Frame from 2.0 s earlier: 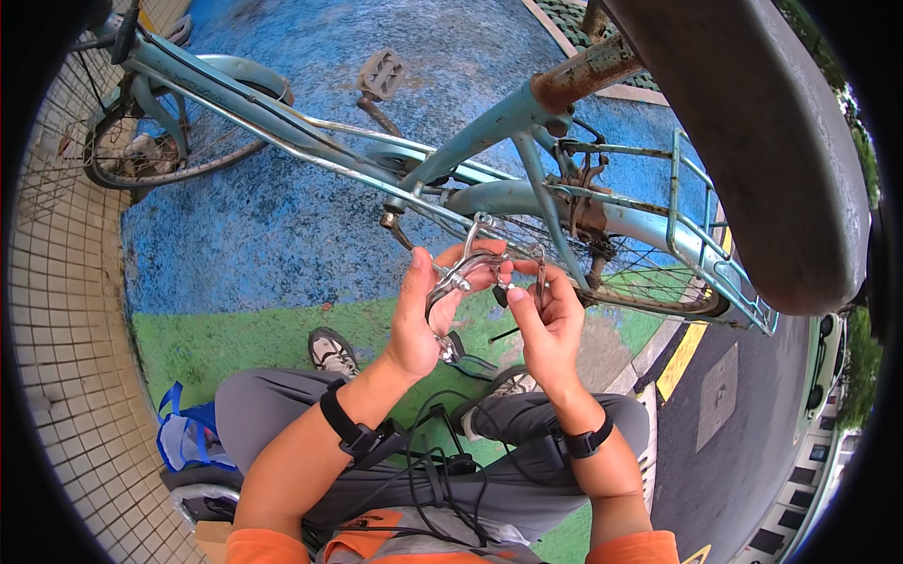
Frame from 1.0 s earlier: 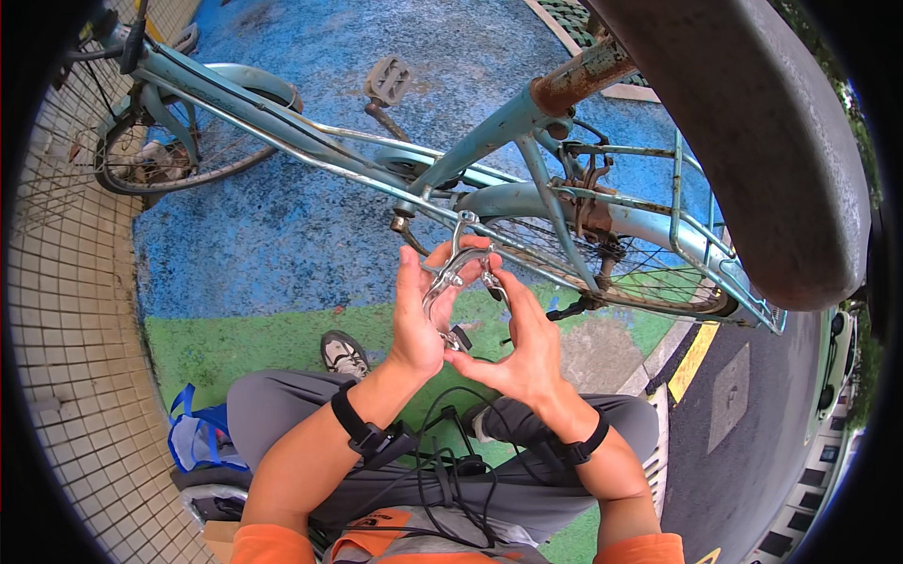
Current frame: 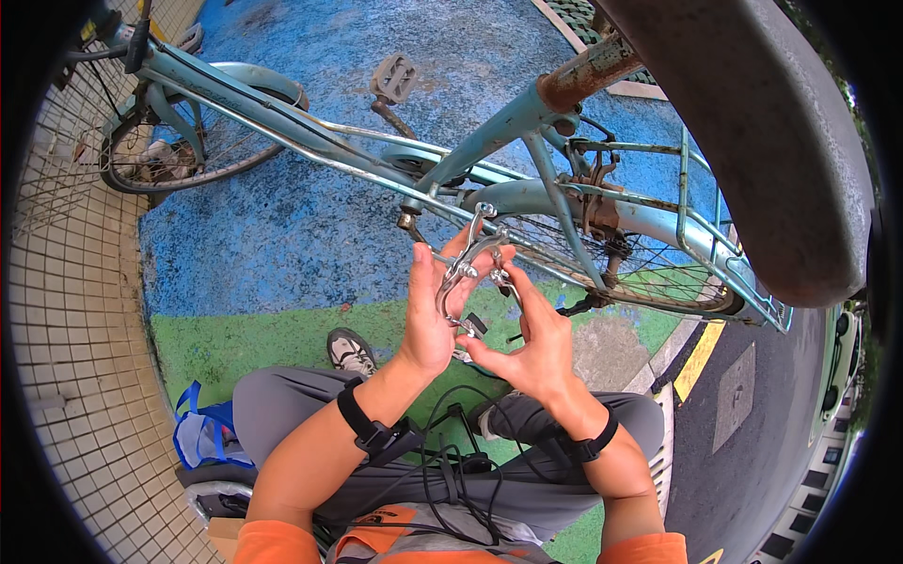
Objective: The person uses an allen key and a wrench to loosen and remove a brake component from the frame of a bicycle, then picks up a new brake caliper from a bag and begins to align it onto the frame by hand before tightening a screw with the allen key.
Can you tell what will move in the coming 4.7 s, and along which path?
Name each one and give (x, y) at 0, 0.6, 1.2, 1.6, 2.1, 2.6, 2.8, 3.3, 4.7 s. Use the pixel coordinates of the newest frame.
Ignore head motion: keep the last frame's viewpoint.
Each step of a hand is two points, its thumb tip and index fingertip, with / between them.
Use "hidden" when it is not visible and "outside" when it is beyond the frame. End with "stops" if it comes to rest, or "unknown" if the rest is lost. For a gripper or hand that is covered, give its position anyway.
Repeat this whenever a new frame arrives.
silver brake caliper: (463, 269) (467, 270) (474, 269) (485, 262) (477, 263) (476, 263) (469, 261) (442, 248) (435, 222)
silver offset ring wrench: hidden hidden hidden (526, 298) (528, 294) (520, 297) (542, 285) (598, 254) (603, 229)
left hand: (408, 240)/(483, 223) (410, 245)/(483, 221) (423, 258)/(487, 225) (493, 296)/(495, 229) unknown
right hand: (464, 345)/(515, 261) (467, 343)/(518, 261) (463, 347)/(518, 258) (471, 346)/(521, 248) (473, 346)/(520, 251) (474, 347)/(517, 247) (468, 344)/(507, 248) (604, 250)/(577, 265) (606, 228)/(584, 228)

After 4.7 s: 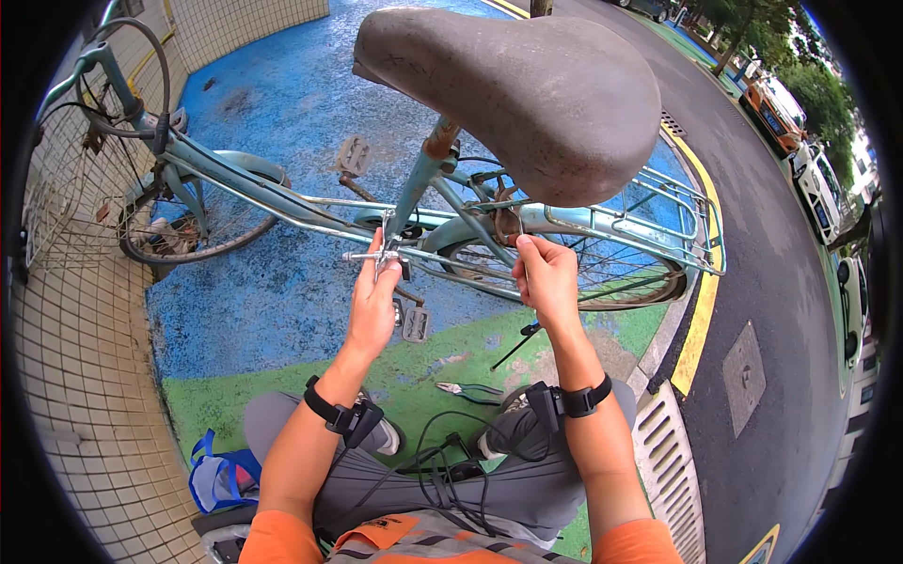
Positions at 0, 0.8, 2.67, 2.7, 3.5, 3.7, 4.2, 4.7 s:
silver brake caliper: (387, 259) (194, 454) hidden hidden hidden hidden hidden hidden
silver offset ring wrench: (522, 240) (538, 219) hidden hidden (517, 231) (509, 229) (509, 250) hidden
left hand: (394, 263)/(381, 231) (191, 451)/(195, 446) (273, 461)/(265, 464) (266, 455)/(256, 460) (302, 316)/(306, 278) (439, 265)/(427, 248) (480, 237)/(475, 235) (481, 236)/(473, 228)
right hand: (522, 237)/(507, 243) (538, 204)/(530, 210) (571, 201)/(564, 199) (574, 202)/(566, 199) (516, 235)/(512, 257) (509, 236)/(504, 266) (508, 244)/(506, 279) (502, 249)/(498, 291)

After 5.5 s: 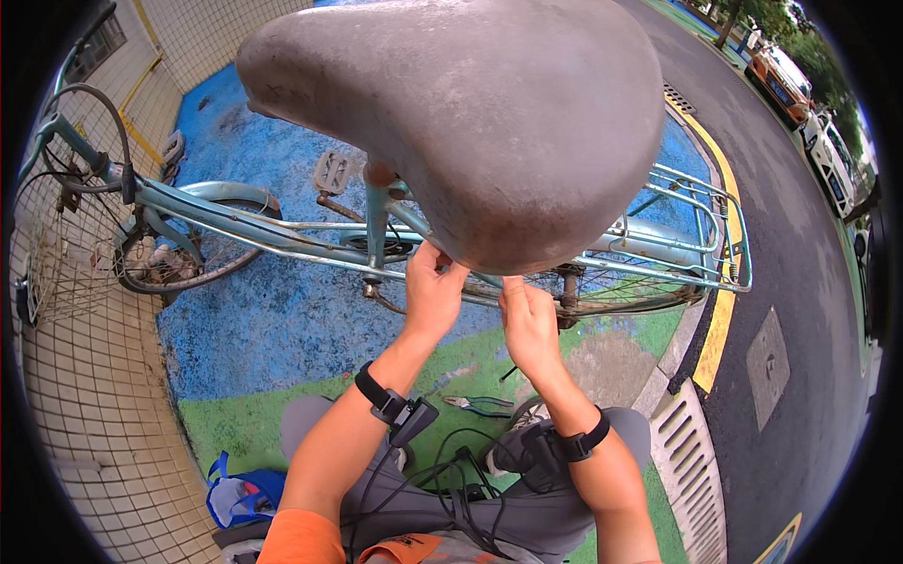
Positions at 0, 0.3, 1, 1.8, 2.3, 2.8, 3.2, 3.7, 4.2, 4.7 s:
silver offset ring wrench: hidden hidden (516, 300) (483, 283) (485, 305) (491, 286) (492, 274) hidden hidden hidden
right hand: (511, 269)/(505, 313) (513, 267)/(525, 301) (518, 266)/(513, 314) (492, 250)/(484, 286) (487, 263)/(484, 301) (480, 271)/(493, 320) (478, 278)/(488, 322) (503, 271)/(504, 288) (510, 277)/(514, 302) (503, 265)/(508, 305)

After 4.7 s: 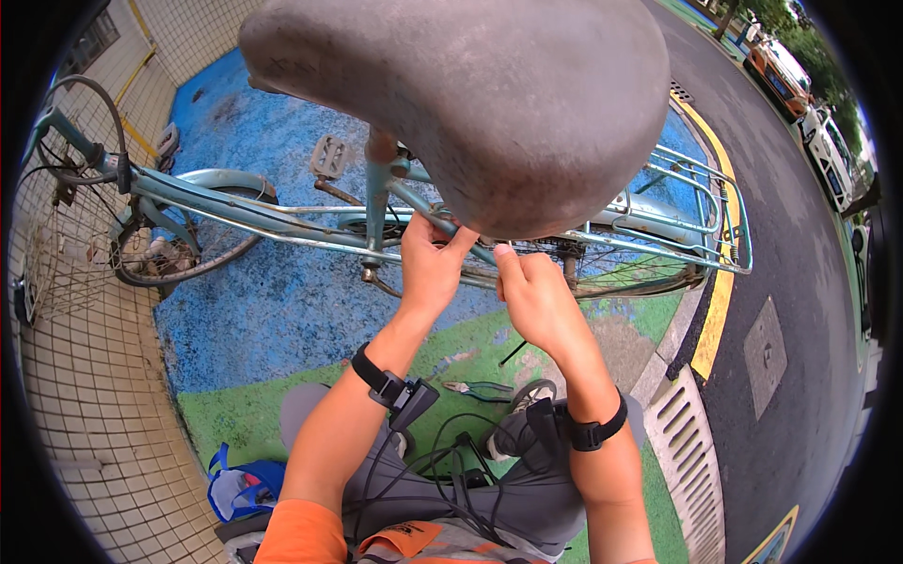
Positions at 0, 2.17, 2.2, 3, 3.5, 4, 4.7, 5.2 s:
silver offset ring wrench: hidden (519, 234) (521, 233) (515, 239) (546, 240) (513, 237) (510, 227) (510, 240)
right hand: (504, 244)/(508, 285) (512, 244)/(523, 268) (513, 243)/(526, 266) (509, 258)/(522, 268) (533, 251)/(545, 265) (504, 251)/(517, 278) (498, 250)/(509, 269) (506, 262)/(520, 277)

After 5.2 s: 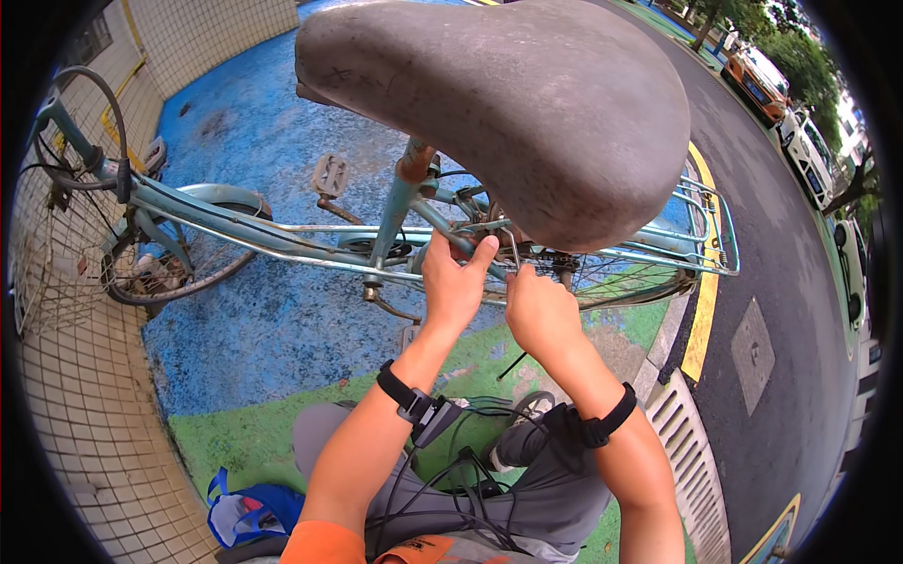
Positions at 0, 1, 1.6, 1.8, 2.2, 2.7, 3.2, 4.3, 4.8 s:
silver offset ring wrench: (515, 257) (531, 255) (512, 259) (523, 249) (524, 261) (538, 249) (533, 240) (512, 202) (511, 203)
right hand: (512, 277)/(524, 292) (525, 265)/(534, 294) (505, 281)/(517, 291) (523, 265)/(535, 273) (518, 277)/(533, 293) (540, 260)/(554, 272) (518, 230)/(524, 231) (511, 224)/(514, 218) (506, 227)/(516, 215)

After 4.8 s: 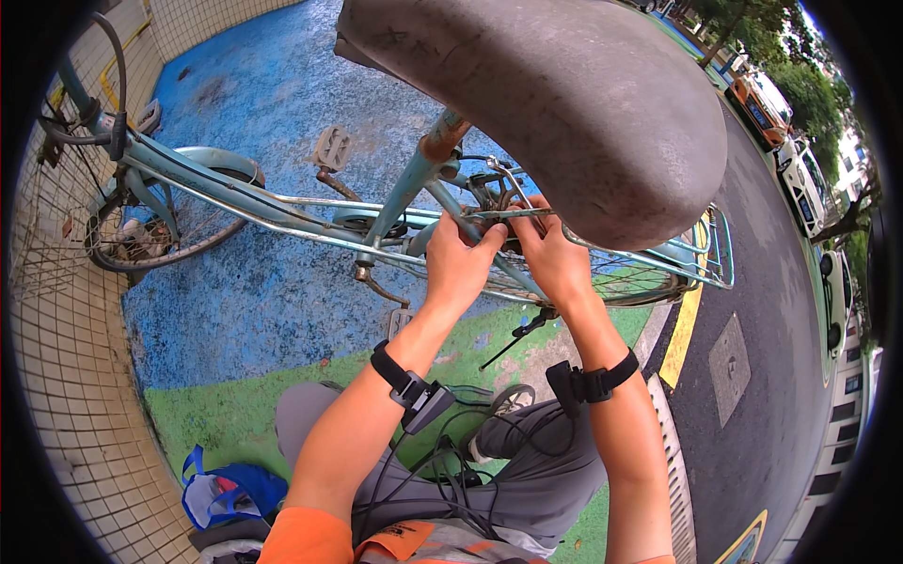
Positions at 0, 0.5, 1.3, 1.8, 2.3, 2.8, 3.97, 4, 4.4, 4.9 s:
silver offset ring wrench: (522, 195) (520, 192) hidden hidden (507, 184) (513, 185) (468, 301) (465, 301) (449, 306) (470, 345)
left hand: (499, 228)/(483, 218) (504, 227)/(486, 221) (496, 227)/(476, 219) (495, 228)/(481, 225) (501, 228)/(487, 230) (501, 228)/(487, 231) (460, 335)/(454, 311) (460, 340)/(456, 315) (443, 334)/(442, 320) (276, 284)/(264, 274)
right hand: (515, 218)/(525, 207) (517, 218)/(521, 206) (511, 208)/(517, 214) (521, 211)/(518, 212) (518, 216)/(519, 204) (519, 217)/(522, 202) (465, 316)/(457, 318) (461, 317)/(453, 320) (455, 322)/(443, 328) (475, 349)/(476, 352)

